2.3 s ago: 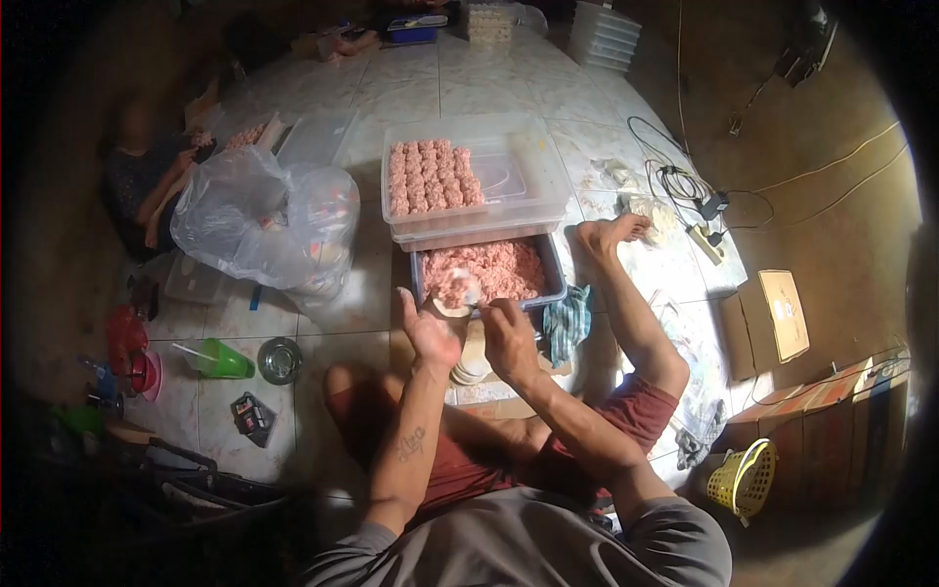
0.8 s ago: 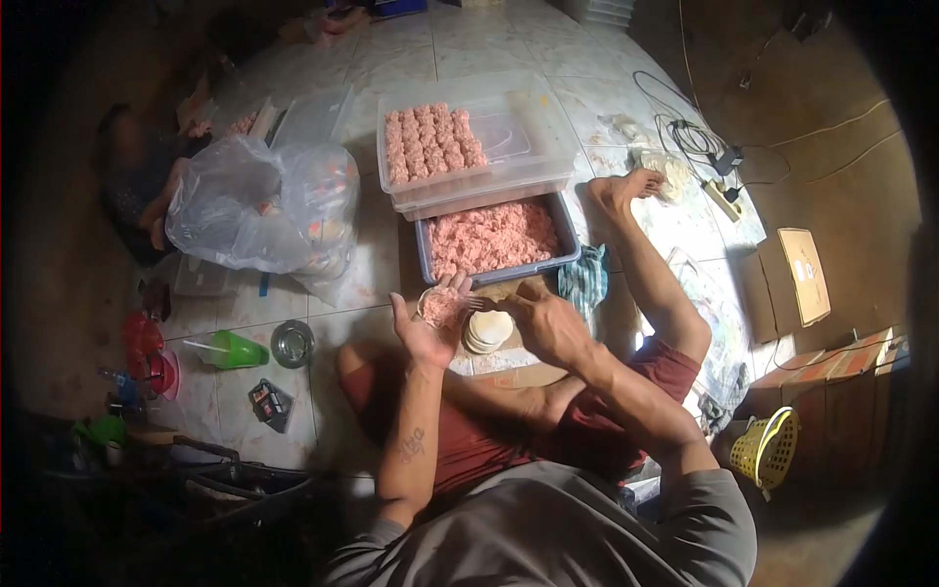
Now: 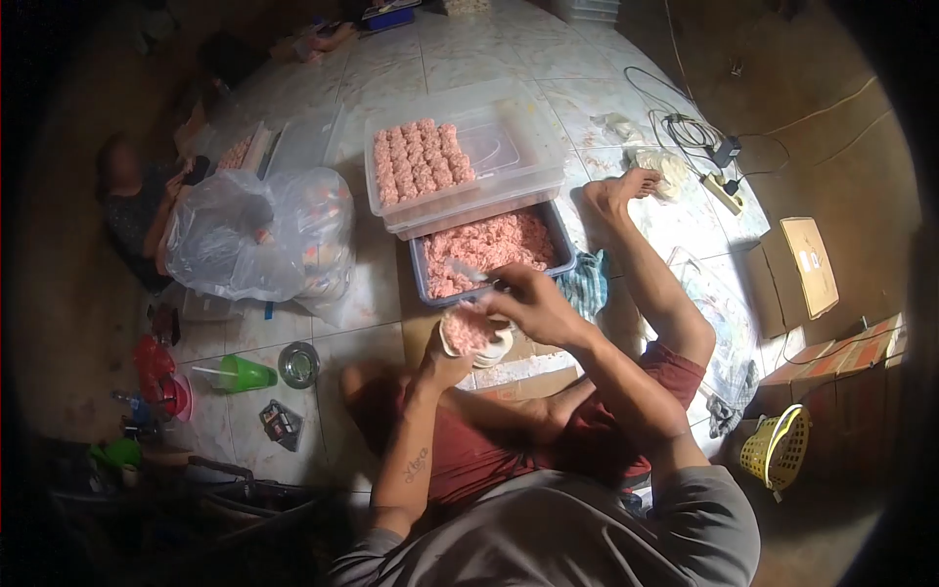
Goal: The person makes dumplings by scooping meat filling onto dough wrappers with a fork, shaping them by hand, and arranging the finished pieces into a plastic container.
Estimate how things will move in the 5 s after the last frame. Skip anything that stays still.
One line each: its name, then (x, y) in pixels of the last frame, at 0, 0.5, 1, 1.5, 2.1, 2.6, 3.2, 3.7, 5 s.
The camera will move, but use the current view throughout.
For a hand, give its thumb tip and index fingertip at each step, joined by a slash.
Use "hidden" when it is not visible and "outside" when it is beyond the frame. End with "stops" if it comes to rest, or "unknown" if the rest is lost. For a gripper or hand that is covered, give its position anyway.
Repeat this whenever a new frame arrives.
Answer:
metal fork: (474, 274) (493, 302) (516, 300) (518, 328) (500, 339) (506, 342) (507, 343) (509, 339) (468, 329)
meat dumpling in round wrapper: (467, 332) (447, 314) (396, 309) (446, 318) (459, 324) (450, 324) (444, 327) (433, 335) (457, 323)
left hand: (483, 339)/(487, 319) (470, 304)/(461, 301) (378, 310)/(410, 297) (483, 322)/(456, 305) (497, 331)/(471, 305) (491, 336)/(457, 295) (484, 347)/(461, 315) (462, 347)/(453, 328) (479, 323)/(459, 315)
right hand: (484, 297)/(485, 289) (518, 315)/(507, 305) (522, 319)/(515, 307) (536, 336)/(525, 341) (510, 357)/(498, 364) (517, 362)/(501, 365) (515, 365)/(502, 365) (526, 364)/(528, 353) (501, 336)/(494, 334)

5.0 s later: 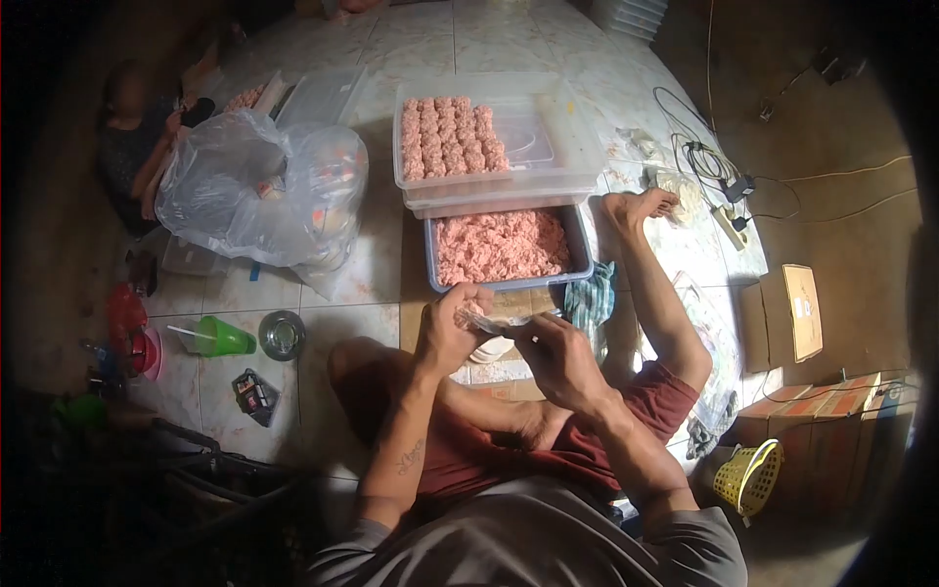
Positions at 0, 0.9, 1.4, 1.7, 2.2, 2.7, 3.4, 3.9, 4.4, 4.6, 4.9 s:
metal fork: (494, 327) (518, 318) (492, 324) (513, 319) hidden hidden hidden hidden hidden hidden hidden
meat dumpling in round wrapper: (468, 316) (449, 311) (471, 313) (475, 320) (497, 276) (484, 114) stops
blue striped cloth: (590, 296) (590, 296) (590, 296) (590, 296) (590, 296) (590, 296) (590, 296) (594, 282) (585, 234) (589, 220) (543, 266)
left hand: (501, 320)/(479, 309) (485, 317)/(469, 309) (496, 325)/(488, 309) (507, 328)/(489, 316) (494, 298)/(491, 260) (362, 256)/(365, 254) (369, 246)/(373, 248) (457, 278)/(482, 261) (566, 239)/(578, 228) (564, 270)/(570, 253) (568, 277)/(568, 221)
right hand: (528, 339)/(521, 336) (543, 336)/(536, 327) (526, 344)/(521, 335) (543, 337)/(534, 327) (489, 288)/(487, 253) (499, 80)/(507, 81) (521, 69)/(526, 74) (588, 295)/(602, 274) (589, 242)/(597, 220) (600, 216)/(606, 196) (570, 250)/(552, 241)

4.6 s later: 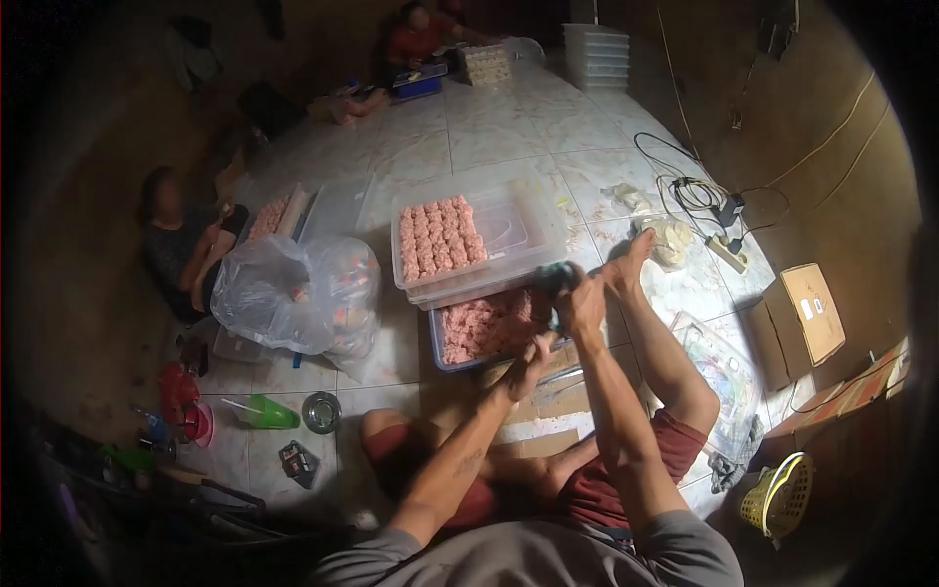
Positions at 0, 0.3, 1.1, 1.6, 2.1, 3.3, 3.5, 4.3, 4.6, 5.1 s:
metal fork: hidden hidden hidden hidden (510, 325) (519, 332) (501, 320) (506, 364) (505, 330) (499, 328)
meat dumpling in round wrapper: hidden (495, 400) (495, 400) (495, 400) (495, 400) (495, 406) (490, 395) (437, 383) (460, 412) (466, 382)
blue striped cloth: (552, 291) (512, 337) (588, 389) (599, 357) (576, 367) stops
left hand: (534, 337)/(545, 321) (543, 342)/(542, 294) (576, 370)/(557, 333) (511, 395)/(504, 393) (496, 406)/(494, 403) (501, 400)/(500, 397) (480, 379)/(493, 379) (398, 370)/(434, 357) (427, 387)/(459, 393) (423, 365)/(464, 357)
right hand: (566, 283)/(571, 264) (531, 320)/(518, 315) (604, 373)/(598, 378) (609, 348)/(620, 338) (529, 272)/(543, 275) (522, 328)/(526, 330) (510, 320)/(513, 318) (524, 372)/(510, 363) (510, 334)/(513, 336) (524, 332)/(521, 332)

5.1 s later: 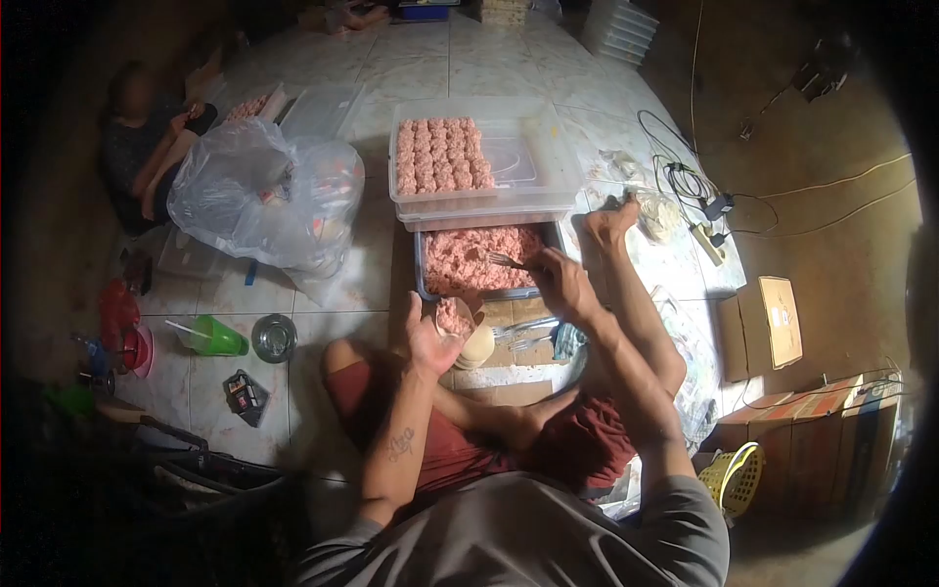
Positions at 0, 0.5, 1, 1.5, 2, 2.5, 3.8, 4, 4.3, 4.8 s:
metal fork: (508, 263) (526, 275) (493, 303) (523, 275) (546, 322) (493, 331) (464, 286) (440, 279) (450, 275) (485, 321)
meat dumpling in round wrapper: (453, 317) (453, 315) (469, 299) (462, 311) (445, 318) (460, 326) (452, 348) (461, 349) (451, 343) (445, 332)
left hand: (409, 292)/(458, 288) (410, 288)/(458, 284) (429, 270)/(482, 266) (410, 282)/(468, 267) (403, 294)/(453, 281) (427, 295)/(484, 302) (422, 325)/(451, 330) (432, 324)/(465, 329) (413, 322)/(454, 319) (403, 308)/(455, 307)
right hand: (535, 271)/(531, 271) (537, 289)/(537, 291) (523, 323)/(510, 306) (543, 302)/(543, 293) (536, 322)/(531, 316) (529, 328)/(523, 323) (486, 282)/(483, 281) (448, 268)/(453, 269) (471, 269)/(467, 264) (503, 332)/(490, 322)

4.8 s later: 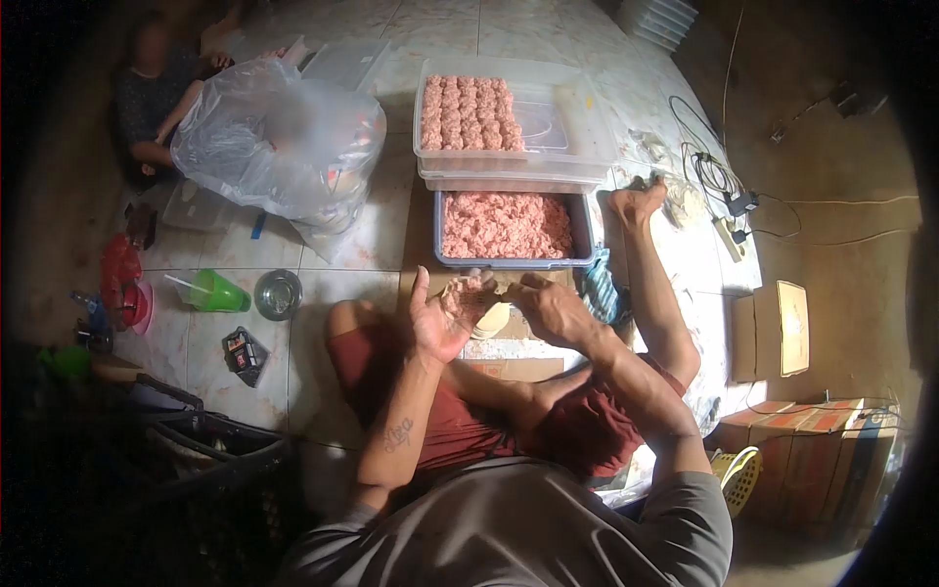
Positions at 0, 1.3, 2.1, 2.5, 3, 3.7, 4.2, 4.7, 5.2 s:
metal fork: (506, 291) (498, 292) (505, 292) (509, 299) (526, 261) (547, 292) (517, 322) (529, 319) (520, 319)
meat dumpling in round wrapper: (462, 298) (455, 271) (476, 276) (486, 303) (505, 310) (478, 274) (488, 285) (471, 287) (489, 292)
left hand: (419, 269)/(476, 272) (403, 260)/(463, 239) (437, 249)/(486, 240) (457, 264)/(512, 279) (506, 314)/(513, 278) (522, 298)/(495, 271) (518, 305)/(497, 278) (517, 297)/(489, 276) (523, 316)/(503, 279)
right hand: (524, 304)/(511, 292) (525, 317)/(528, 312) (528, 319)/(519, 305) (544, 323)/(530, 306) (515, 297)/(507, 286) (554, 306)/(548, 304) (526, 338)/(508, 339) (536, 344)/(521, 342) (526, 346)/(512, 344)

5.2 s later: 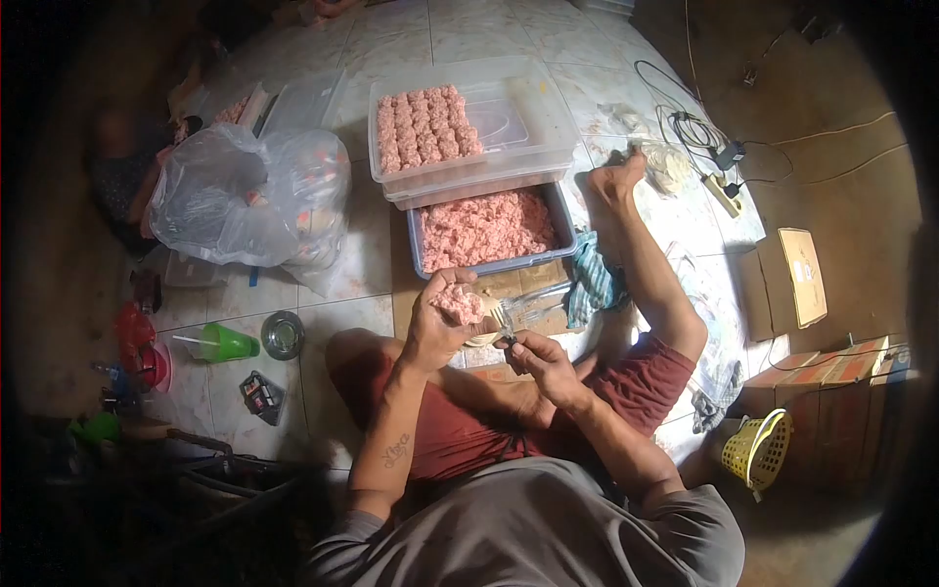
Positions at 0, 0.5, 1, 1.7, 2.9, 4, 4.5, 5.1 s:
metal fork: (503, 323) (522, 311) (504, 333) (487, 309) (513, 328) (512, 302) (492, 317) (508, 310)
meat dumpling in round wrapper: (459, 304) (454, 310) (451, 312) (464, 298) (479, 315) (465, 323) (478, 314) (472, 308)
left hand: (496, 322)/(472, 288) (501, 318)/(466, 273) (495, 333)/(470, 292) (510, 307)/(471, 291) (506, 327)/(484, 305) (495, 337)/(479, 314) (507, 328)/(495, 314) (500, 318)/(483, 310)
right hand: (513, 348)/(499, 349) (540, 335)/(529, 324) (515, 352)/(500, 352) (507, 334)/(495, 324) (549, 346)/(541, 334) (538, 322)/(535, 311) (541, 341)/(528, 328) (543, 326)/(535, 313)

